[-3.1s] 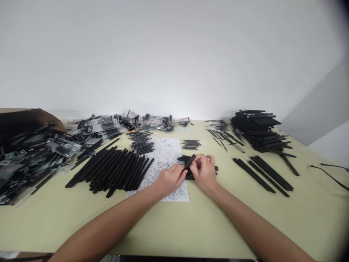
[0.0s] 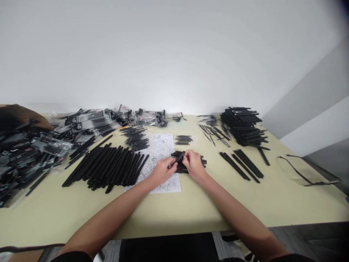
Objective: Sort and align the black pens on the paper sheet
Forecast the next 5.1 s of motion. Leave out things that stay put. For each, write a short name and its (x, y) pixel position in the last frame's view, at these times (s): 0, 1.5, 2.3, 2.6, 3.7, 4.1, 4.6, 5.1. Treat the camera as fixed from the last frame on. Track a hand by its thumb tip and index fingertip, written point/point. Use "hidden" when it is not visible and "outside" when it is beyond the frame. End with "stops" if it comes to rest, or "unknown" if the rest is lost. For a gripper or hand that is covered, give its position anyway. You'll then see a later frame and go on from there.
black pen: (177, 161) (171, 156) (173, 156) (163, 149) (160, 148) (166, 150) (171, 160) (172, 157)
black pen cap: (181, 155) (176, 149) (179, 151) (166, 141) (162, 140) (170, 143) (177, 155) (179, 152)
left hand: (175, 164)/(174, 168) (172, 159)/(171, 162) (174, 160)/(173, 160) (165, 151)/(163, 154) (162, 149)/(161, 153) (168, 153)/(165, 154) (174, 161)/(173, 160) (173, 160)/(173, 162)
right hand: (185, 157)/(185, 158) (185, 128)/(185, 131) (187, 146)/(188, 155) (166, 178)/(168, 177) (171, 145)/(168, 138) (173, 152)/(175, 149) (179, 148)/(181, 152) (180, 150)/(182, 145)

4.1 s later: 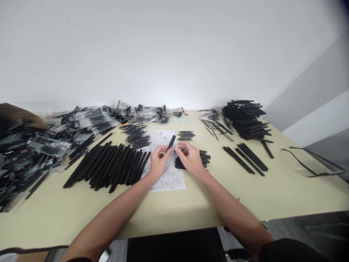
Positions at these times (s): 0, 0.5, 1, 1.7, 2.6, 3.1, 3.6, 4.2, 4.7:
black pen: (169, 146) (174, 156) (176, 153) (174, 154) (173, 154) (169, 154) (169, 156) (172, 160) (171, 162)
black pen cap: (173, 139) (181, 151) (183, 148) (185, 147) (196, 138) (180, 155) (181, 160) (178, 142) hidden
thin pen refill: hidden hidden hidden hidden (179, 150) (175, 147) (176, 148) (170, 138) (141, 136)
left hand: (172, 150)/(168, 151) (178, 157)/(176, 157) (177, 156)/(177, 158) (177, 157)/(177, 157) (175, 156)/(176, 156) (171, 153)/(173, 151) (172, 154)/(171, 151) (175, 163)/(178, 161) (173, 161)/(174, 163)
right hand: (176, 149)/(178, 145) (183, 144)/(184, 148) (184, 146)/(185, 141) (183, 148)/(187, 140) (198, 138)/(201, 134) (180, 148)/(177, 148) (173, 154)/(176, 157) (169, 140)/(170, 140) (149, 138)/(146, 140)

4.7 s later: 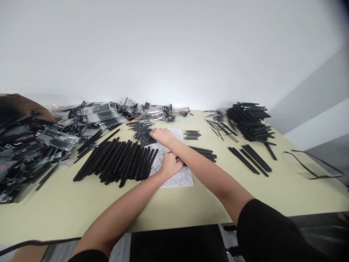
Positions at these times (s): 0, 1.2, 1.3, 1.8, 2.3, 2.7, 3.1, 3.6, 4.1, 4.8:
black pen: (178, 159) (182, 160) (182, 160) (182, 159) (182, 159) (182, 159) (180, 157) (180, 153) (183, 157) (182, 153)
thin pen refill: hidden hidden hidden (192, 138) (193, 137) (194, 138) (196, 139) (196, 150) (209, 145) (198, 146)
left hand: (180, 159)/(181, 161) (186, 158)/(190, 156) (186, 158)/(190, 156) (185, 159)/(190, 156) (186, 158)/(190, 156) (185, 158)/(190, 156) (183, 156)/(187, 152) (184, 152)/(185, 146) (187, 157)/(190, 151) (185, 153)/(187, 149)
right hand: (157, 135)/(153, 137) (198, 138)/(196, 140) (197, 138)/(196, 140) (197, 139)/(197, 140) (198, 140)/(198, 140) (198, 140)/(199, 140) (200, 141)/(200, 140) (200, 151)/(197, 151) (206, 146)/(206, 147) (205, 147)/(202, 145)

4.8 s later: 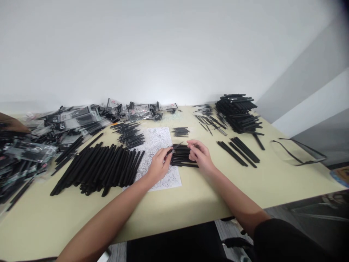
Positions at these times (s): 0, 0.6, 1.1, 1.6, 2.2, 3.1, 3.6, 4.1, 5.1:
black pen: (168, 154) (170, 156) (170, 156) (171, 155) (173, 155) (176, 154) (176, 155) (177, 155) (179, 158)
thin pen refill: (184, 145) (183, 150) (181, 150) (180, 151) hidden hidden hidden hidden hidden
left hand: (170, 154)/(173, 149) (172, 156)/(175, 151) (172, 156)/(175, 151) (171, 157)/(176, 151) (174, 156)/(176, 152) (174, 157)/(176, 153) (174, 157)/(176, 153) (174, 158)/(175, 154) (177, 161)/(177, 157)
right hand: (190, 145)/(188, 143) (201, 137)/(197, 135) (199, 140)/(196, 137) (187, 147)/(183, 142) (186, 151)/(183, 142) (187, 154)/(187, 153) (187, 154)/(185, 152) (187, 154)/(187, 153) (187, 155)/(189, 157)

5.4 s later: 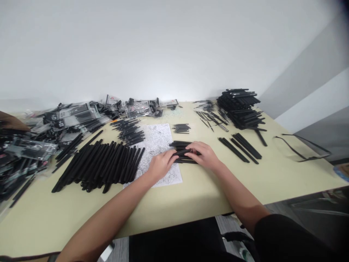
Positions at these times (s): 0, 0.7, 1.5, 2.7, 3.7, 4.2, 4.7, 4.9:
black pen: (179, 154) (178, 155) (178, 155) (179, 155) (173, 155) (159, 147) (146, 137) (145, 136)
left hand: (177, 157)/(176, 153) (178, 159)/(177, 154) (178, 159)/(177, 155) (179, 160)/(177, 156) (174, 157)/(173, 157) (163, 152)/(165, 148) (147, 141)/(149, 139) (147, 142)/(147, 136)
right hand: (187, 154)/(186, 150) (185, 153)/(188, 154) (185, 154)/(189, 154) (183, 161)/(185, 153) (181, 160)/(183, 157) (182, 161)/(182, 152) (184, 156)/(183, 156) (184, 156)/(183, 156)

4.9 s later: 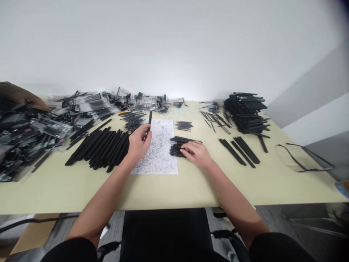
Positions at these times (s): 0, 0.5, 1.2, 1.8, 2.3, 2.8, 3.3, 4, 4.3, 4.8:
black pen: (149, 127) (144, 137) (139, 150) stops
left hand: (150, 133)/(150, 127) (141, 137)/(140, 135) (136, 141)/(133, 138) (168, 152)/(171, 143) (173, 153)/(172, 141) (175, 155)/(172, 141) (174, 153)/(175, 144) (171, 153)/(176, 144) (171, 153)/(178, 144) (172, 153)/(180, 141)
right hand: (182, 150)/(182, 149) (182, 149)/(182, 151) (177, 159)/(181, 138) (177, 155)/(184, 137) (179, 149)/(183, 140) (177, 149)/(182, 143) (175, 152)/(180, 149) (175, 152)/(180, 149) (175, 152)/(179, 149) (174, 153)/(178, 148)

